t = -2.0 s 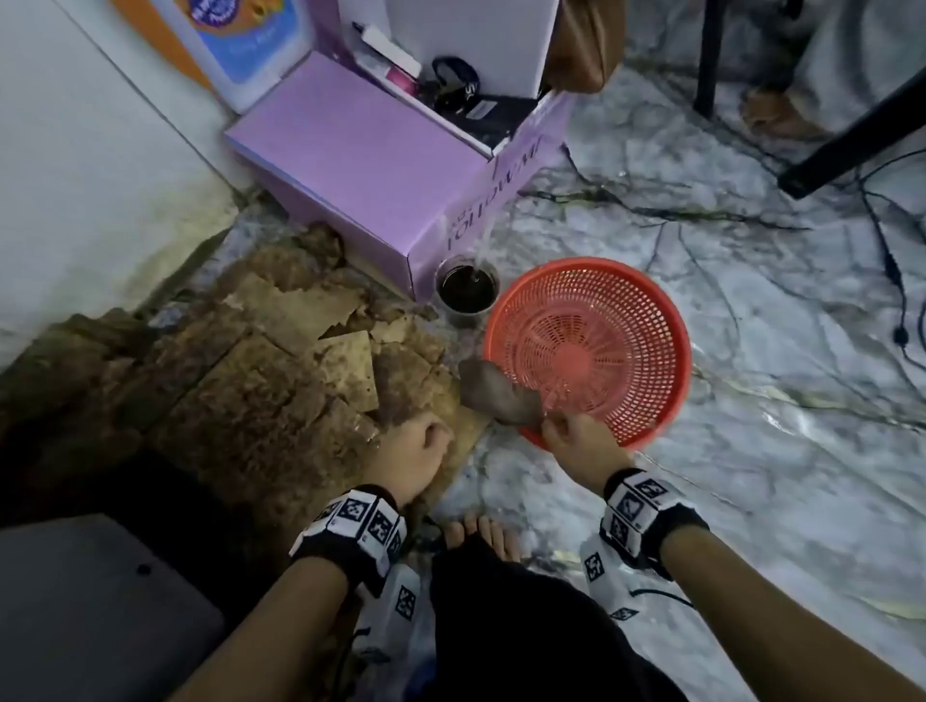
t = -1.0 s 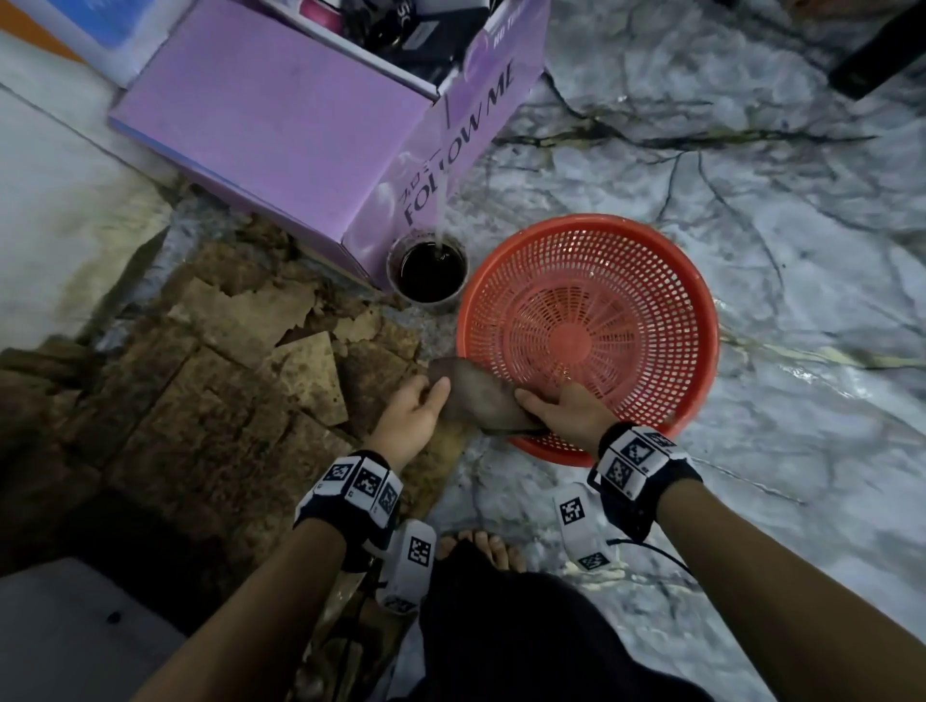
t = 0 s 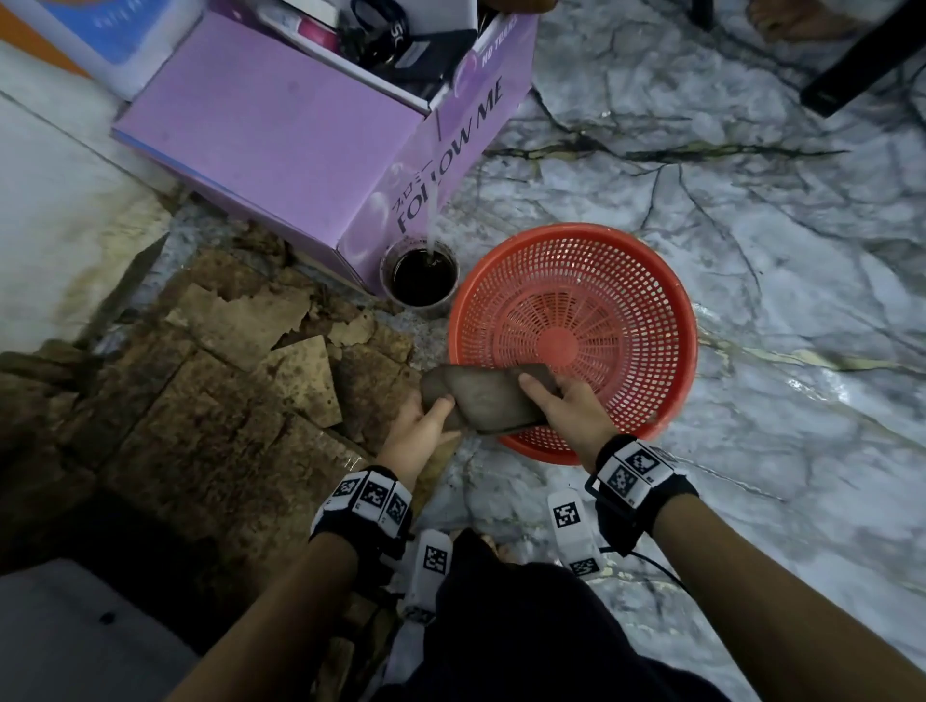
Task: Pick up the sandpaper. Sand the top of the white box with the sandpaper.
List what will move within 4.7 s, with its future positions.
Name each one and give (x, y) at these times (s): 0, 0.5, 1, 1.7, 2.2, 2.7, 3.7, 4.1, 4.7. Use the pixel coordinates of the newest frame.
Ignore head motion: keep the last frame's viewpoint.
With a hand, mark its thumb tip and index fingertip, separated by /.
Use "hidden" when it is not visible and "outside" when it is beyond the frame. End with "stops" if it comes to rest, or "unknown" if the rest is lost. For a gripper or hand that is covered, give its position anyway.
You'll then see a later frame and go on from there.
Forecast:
dark gray-brown folded sandpaper: (489, 397) (490, 396) (472, 396) hidden hidden hidden outside outside outside
left hand: (449, 397)/(450, 386) (451, 387)/(456, 377) (414, 385)/(400, 378) unknown
right hand: (521, 377)/(520, 384) (530, 370)/(524, 379) (529, 366)/(545, 386) unknown

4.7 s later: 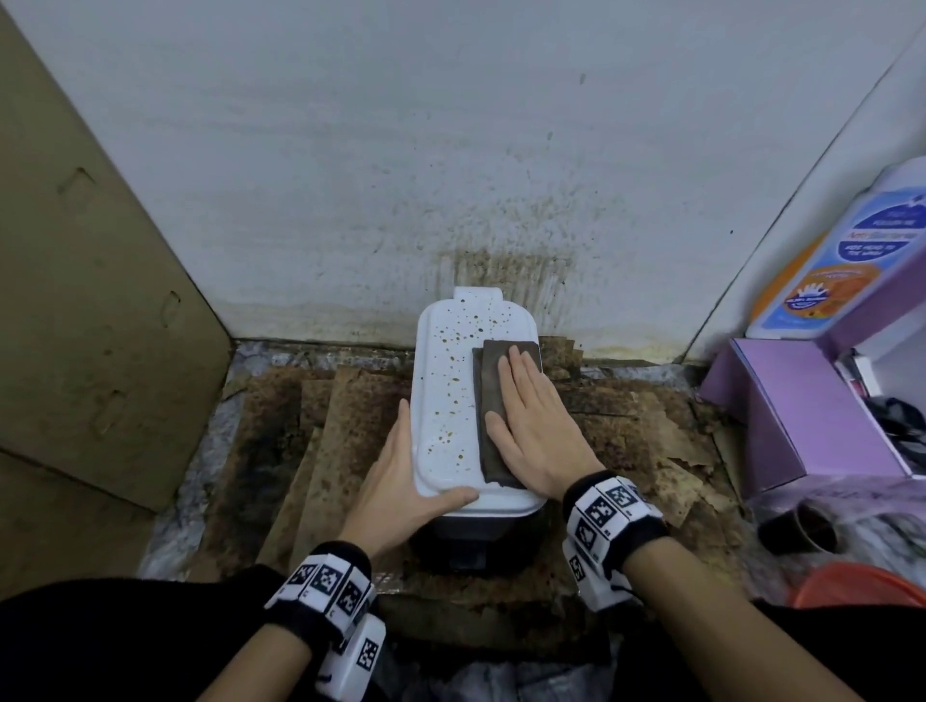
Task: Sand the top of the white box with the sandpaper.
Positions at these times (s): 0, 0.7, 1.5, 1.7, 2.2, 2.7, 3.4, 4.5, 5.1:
dark gray-brown folded sandpaper: (509, 410) (510, 422) (516, 440) (514, 447) (506, 349) (512, 409) (505, 331) (512, 420) (504, 323)
right hand: (492, 413)/(505, 360) (494, 427)/(510, 371) (496, 452)/(505, 397) (496, 457)/(507, 404) (492, 353)/(497, 312) (497, 414)/(504, 364) (488, 327)/(497, 293) (492, 430)/(498, 378) (486, 322)/(492, 286)

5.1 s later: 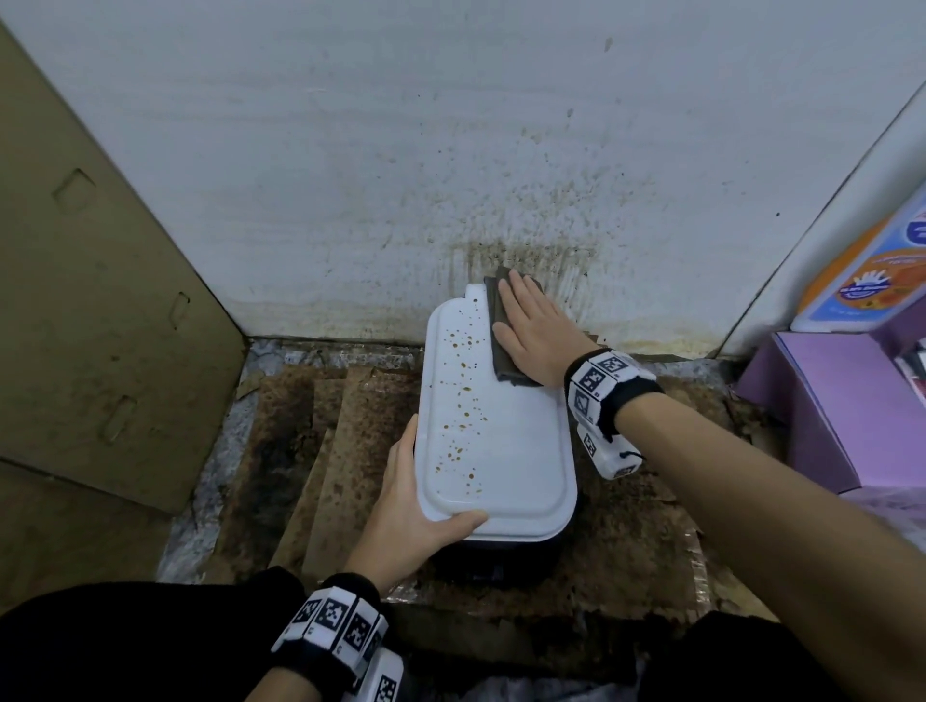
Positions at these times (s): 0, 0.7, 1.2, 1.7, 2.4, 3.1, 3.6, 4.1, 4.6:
dark gray-brown folded sandpaper: (519, 324) (532, 456) (523, 333) (528, 388) (527, 382) (535, 380) (537, 456) (522, 334) (536, 423)
right hand: (499, 324)/(506, 283) (508, 471)/(521, 407) (504, 334)/(507, 292) (508, 394)/(510, 344) (509, 385)/(510, 336) (515, 388)/(519, 338) (514, 473)/(523, 407) (502, 337)/(508, 298) (511, 435)/(522, 375)

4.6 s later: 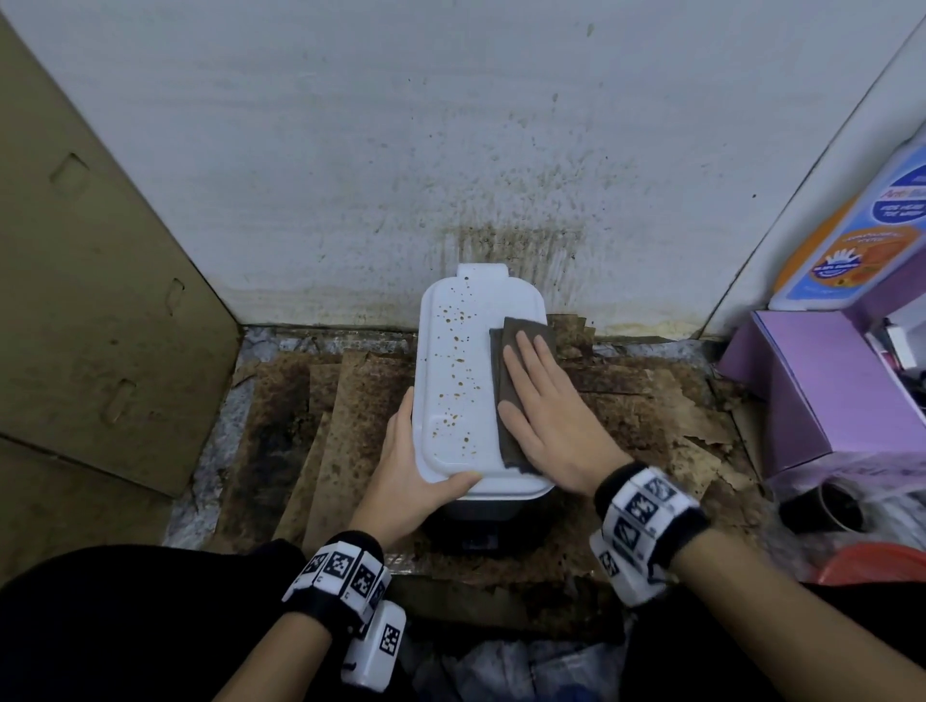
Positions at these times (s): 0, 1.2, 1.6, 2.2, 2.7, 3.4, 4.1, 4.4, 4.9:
dark gray-brown folded sandpaper: (525, 389) (518, 365) (521, 428) (519, 367) (521, 411) (517, 380) (510, 308) (518, 358) (517, 410)
left hand: (479, 472)/(416, 384) (479, 470)/(416, 384) (480, 473)/(416, 385) (479, 470)/(416, 381) (478, 471)/(414, 384) (479, 469)/(415, 385) (480, 470)/(415, 382) (481, 472)/(416, 382) (483, 500)/(422, 378)
right hand: (502, 400)/(512, 346) (498, 369)/(499, 323) (503, 438)/(504, 380) (502, 364)/(501, 319) (499, 418)/(504, 362) (500, 380)/(501, 331) (491, 305)/(497, 270) (497, 360)/(502, 313) (498, 413)/(501, 359)

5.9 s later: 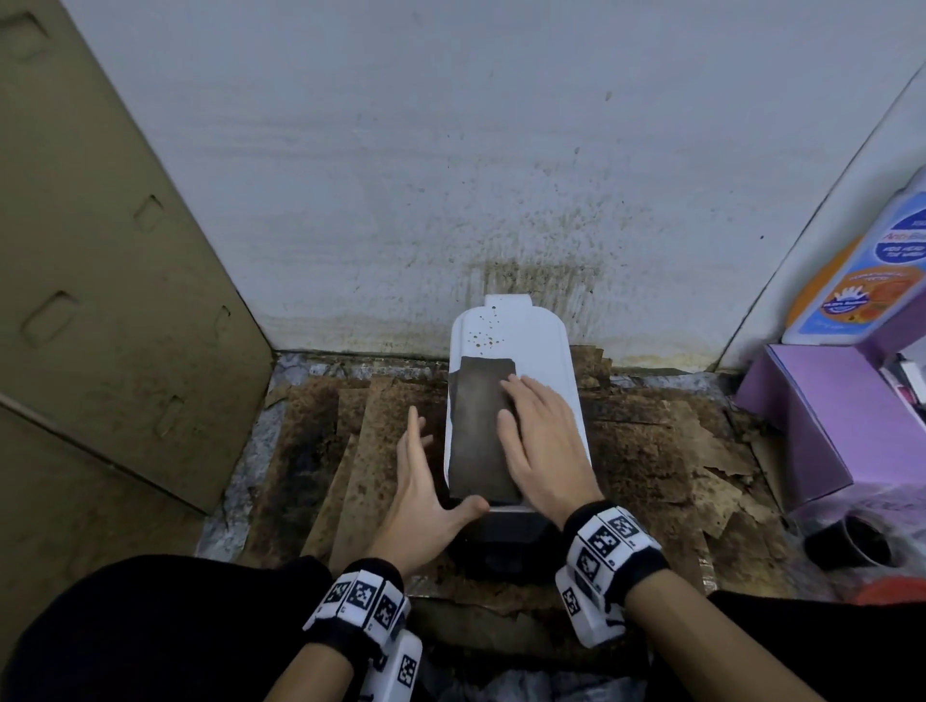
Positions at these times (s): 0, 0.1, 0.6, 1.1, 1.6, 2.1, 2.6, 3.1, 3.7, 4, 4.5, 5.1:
dark gray-brown folded sandpaper: (483, 428) (486, 426) (483, 424) (481, 431) (476, 408) (472, 363) (474, 434) (475, 389) (484, 339) (477, 369) (480, 426) (479, 336)
left hand: (494, 493)/(414, 408) (486, 467)/(444, 404) (535, 419)/(504, 371) (508, 427)/(470, 376) (514, 401)/(476, 353) (490, 351)/(472, 319) (493, 421)/(473, 374) (499, 375)/(480, 337) (507, 323)/(499, 292) (500, 359)/(492, 327) (505, 426)/(495, 405) (498, 323)/(494, 299)
right hand: (505, 411)/(508, 377) (544, 420)/(552, 385) (558, 431)/(576, 387) (559, 431)/(576, 388) (560, 431)/(576, 389) (558, 430)/(574, 386) (558, 432)/(574, 389) (554, 430)/(576, 388) stops

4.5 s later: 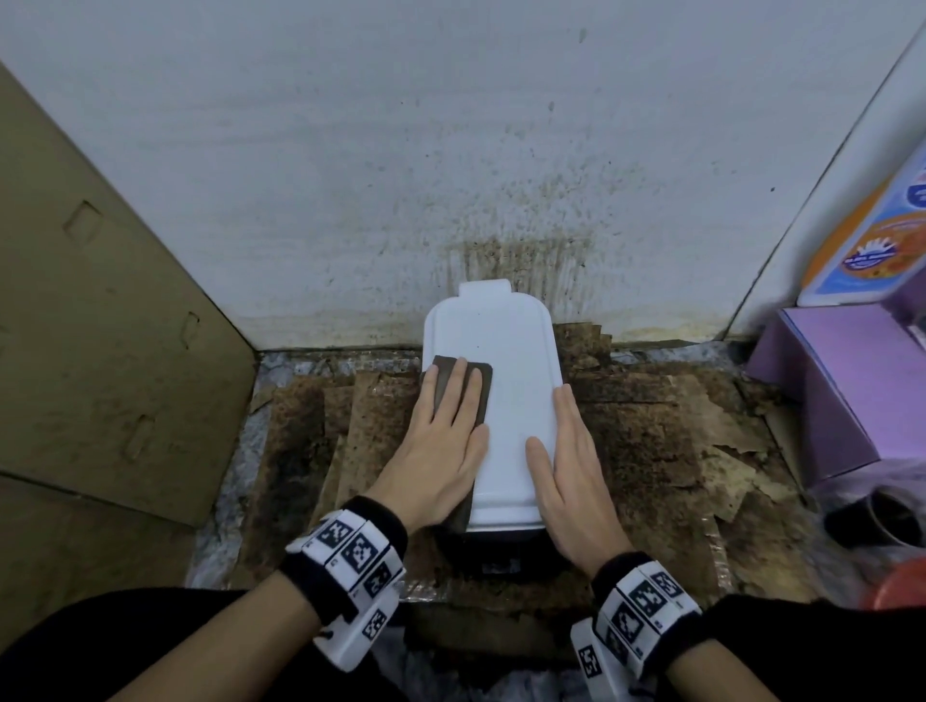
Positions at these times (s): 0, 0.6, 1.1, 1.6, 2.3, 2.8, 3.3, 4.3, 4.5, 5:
dark gray-brown folded sandpaper: (456, 436) (454, 331) (449, 388) (450, 443) (446, 357) (449, 450) (450, 417) (448, 454) (450, 448) (452, 349)
left hand: (481, 436)/(473, 409) (473, 316)/(468, 288) (478, 373)/(468, 330) (474, 453)/(471, 424) (461, 345)/(450, 322) (475, 446)/(466, 405) (477, 399)/(465, 361) (478, 439)/(455, 391) (471, 439)/(468, 419) (487, 334)/(463, 301)

